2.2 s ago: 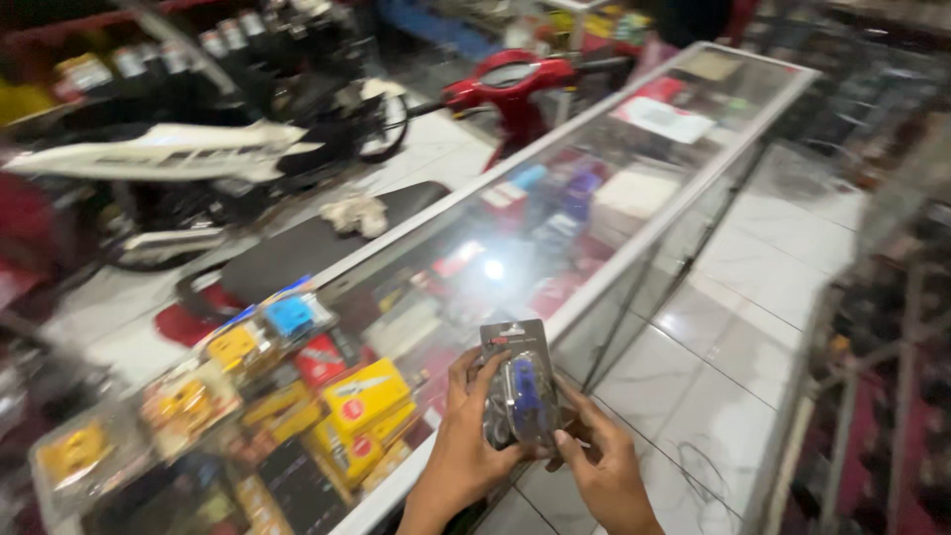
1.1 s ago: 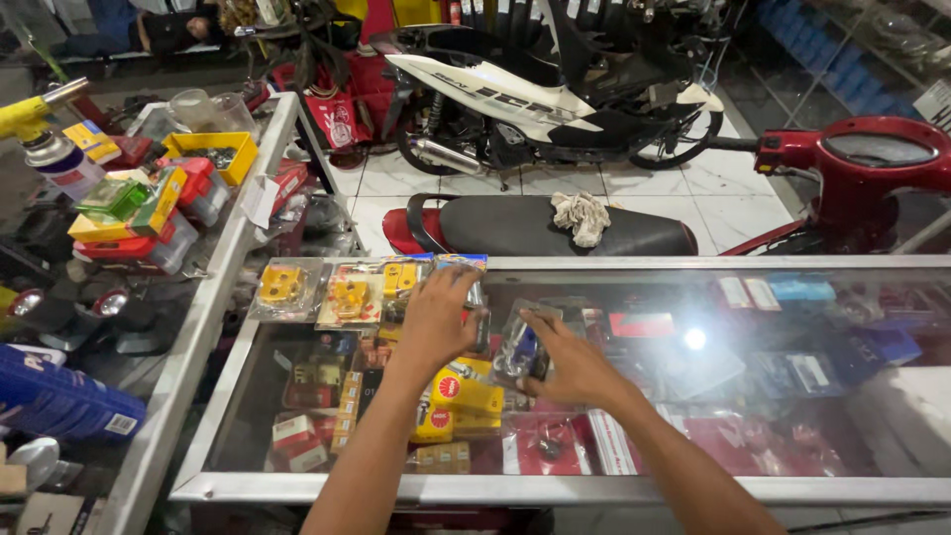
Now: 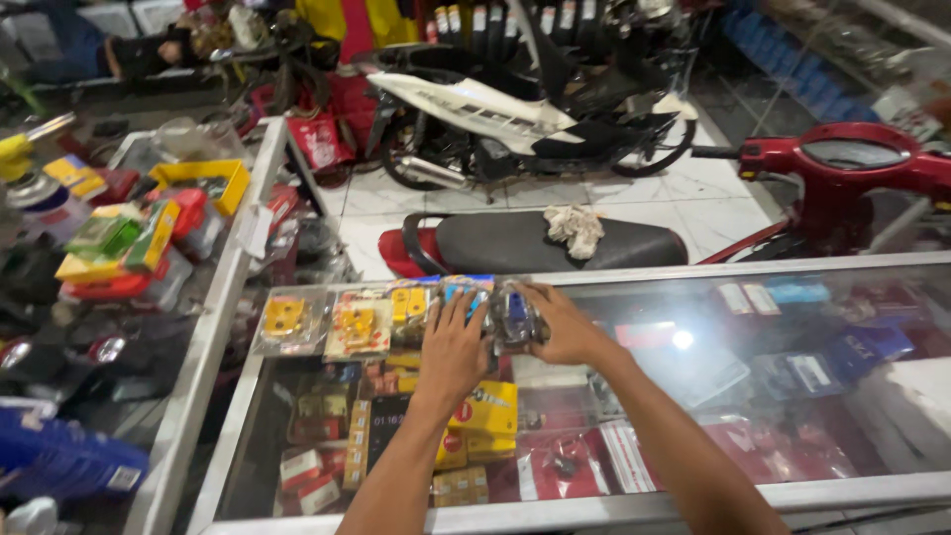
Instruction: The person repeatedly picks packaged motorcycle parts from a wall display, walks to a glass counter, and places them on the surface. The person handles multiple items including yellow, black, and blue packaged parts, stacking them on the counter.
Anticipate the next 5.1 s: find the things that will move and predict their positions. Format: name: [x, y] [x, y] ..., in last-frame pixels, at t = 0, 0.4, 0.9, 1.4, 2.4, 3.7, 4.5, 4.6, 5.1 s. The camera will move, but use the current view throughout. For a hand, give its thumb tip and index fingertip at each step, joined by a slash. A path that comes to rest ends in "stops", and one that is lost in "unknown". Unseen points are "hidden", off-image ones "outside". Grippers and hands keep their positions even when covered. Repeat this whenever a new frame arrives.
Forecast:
left hand: [489, 341]/[484, 301] [553, 411]/[563, 370] [611, 534]/[633, 502] outside unknown
right hand: [522, 351]/[516, 284] [582, 417]/[589, 364] outside outside unknown

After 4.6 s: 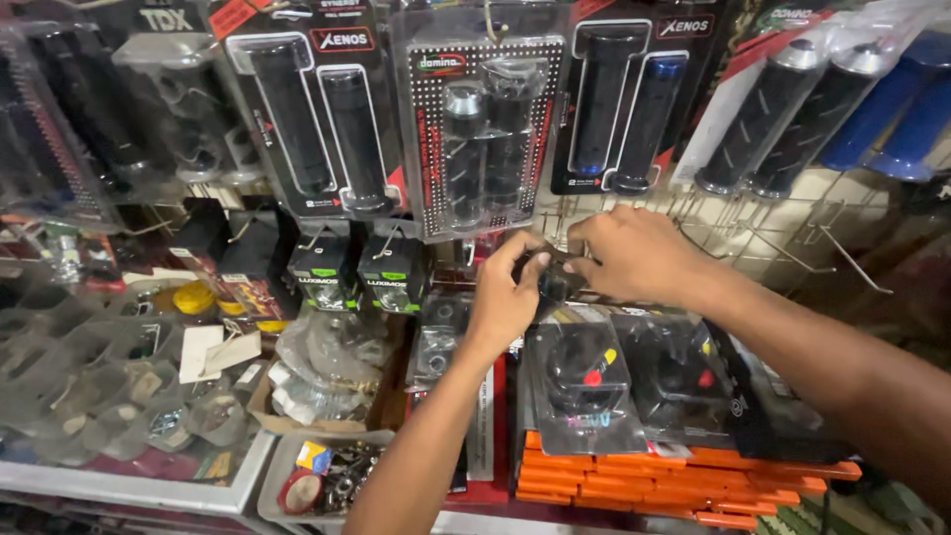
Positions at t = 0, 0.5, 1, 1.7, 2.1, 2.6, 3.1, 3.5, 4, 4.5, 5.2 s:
blue part in dusty blister pack: [551, 279] [512, 308] outside outside hidden hidden hidden hidden hidden hidden hidden
left hand: [543, 255]/[542, 249] [487, 290]/[488, 284] outside unknown
right hand: [572, 271]/[576, 251] [630, 299]/[625, 257] outside outside unknown

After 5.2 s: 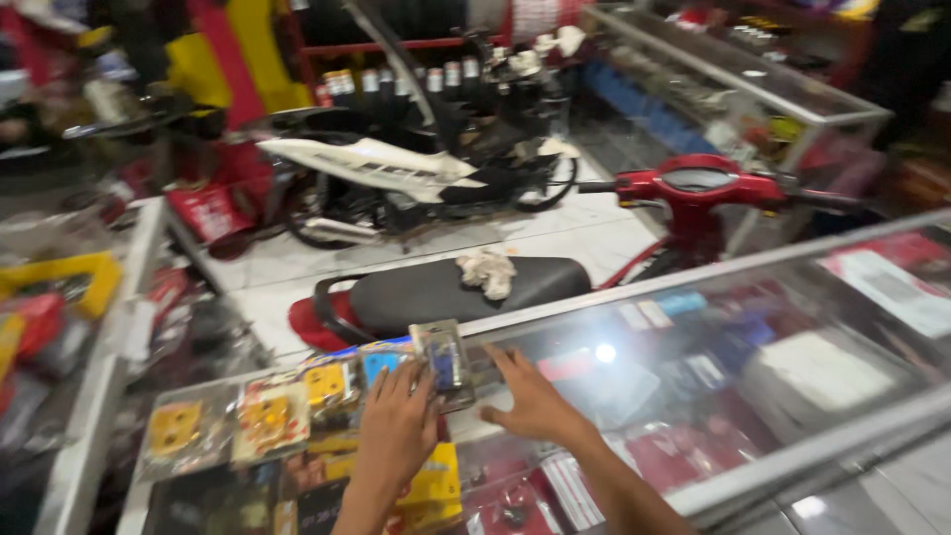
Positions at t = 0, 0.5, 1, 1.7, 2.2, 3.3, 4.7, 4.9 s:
left hand: [435, 403]/[431, 371] outside/[604, 524] outside unknown
right hand: [479, 415]/[485, 340] outside outside unknown

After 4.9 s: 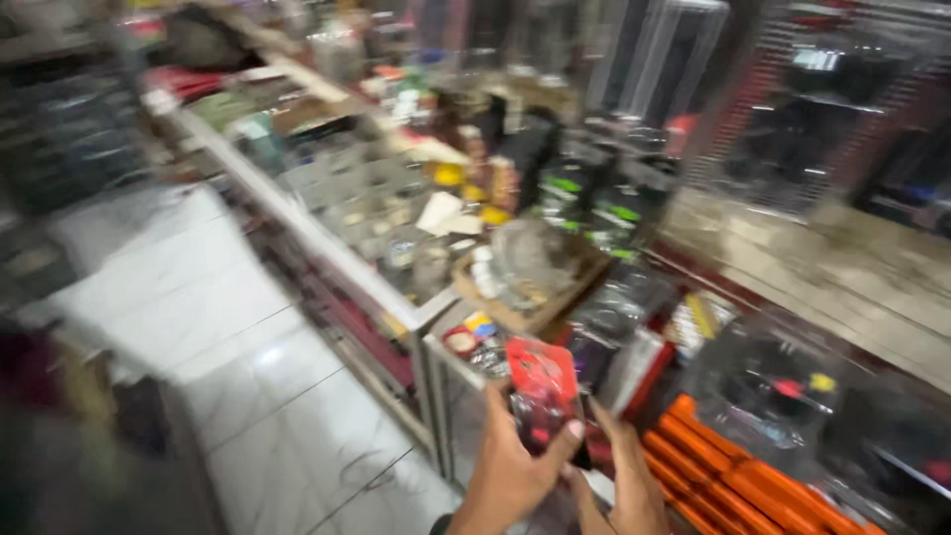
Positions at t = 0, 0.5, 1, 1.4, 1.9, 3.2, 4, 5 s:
red blister pack: [545, 395] outside outside hidden hidden hidden hidden hidden
left hand: [577, 425]/[521, 374] outside outside unknown
right hand: [572, 467]/[595, 410] [452, 530]/[433, 513] outside outside unknown

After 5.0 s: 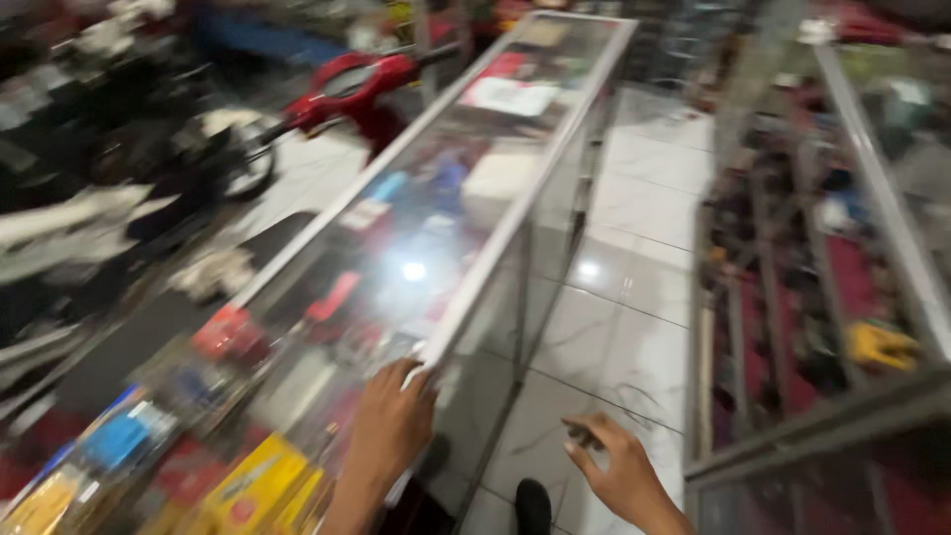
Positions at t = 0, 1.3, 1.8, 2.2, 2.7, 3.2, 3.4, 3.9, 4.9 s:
black and green Luximos box: hidden outside outside outside outside outside outside outside [570, 326]
left hand: [432, 394]/[430, 371] outside outside outside outside outside outside outside [576, 375]/[544, 316]
right hand: [569, 446]/[566, 418] outside outside outside outside outside outside outside [576, 373]/[578, 321]

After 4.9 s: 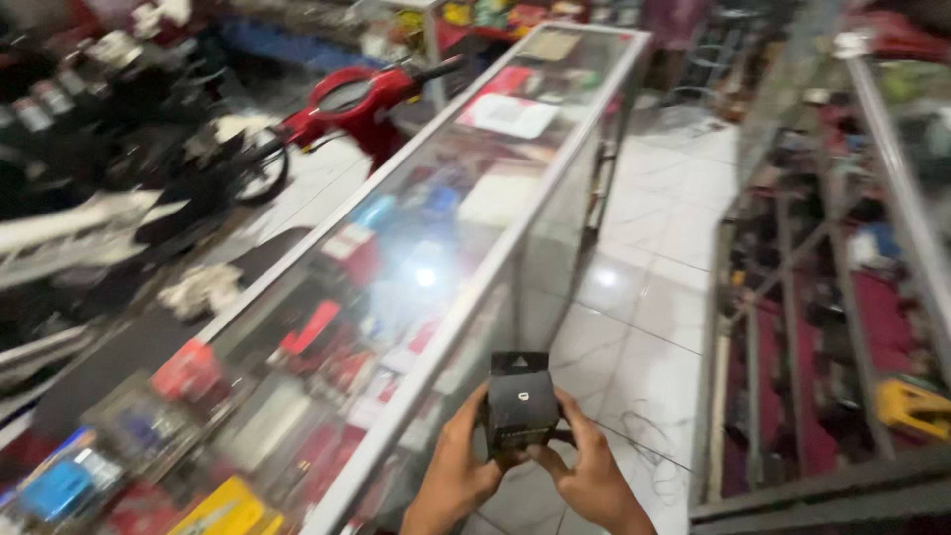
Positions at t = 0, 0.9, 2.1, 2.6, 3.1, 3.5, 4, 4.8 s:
black and green Luximos box: [522, 404] [224, 301] [170, 309] [171, 308] hidden hidden hidden hidden
left hand: [528, 459]/[498, 385] [188, 369]/[167, 348] [228, 386]/[210, 367] [325, 394]/[315, 368] [461, 384]/[465, 374] [768, 416]/[774, 408] outside outside
right hand: [532, 451]/[540, 389] [269, 324]/[244, 290] [233, 333]/[208, 274] [391, 380]/[377, 354] [638, 436]/[637, 430] [841, 481]/[847, 478] outside outside

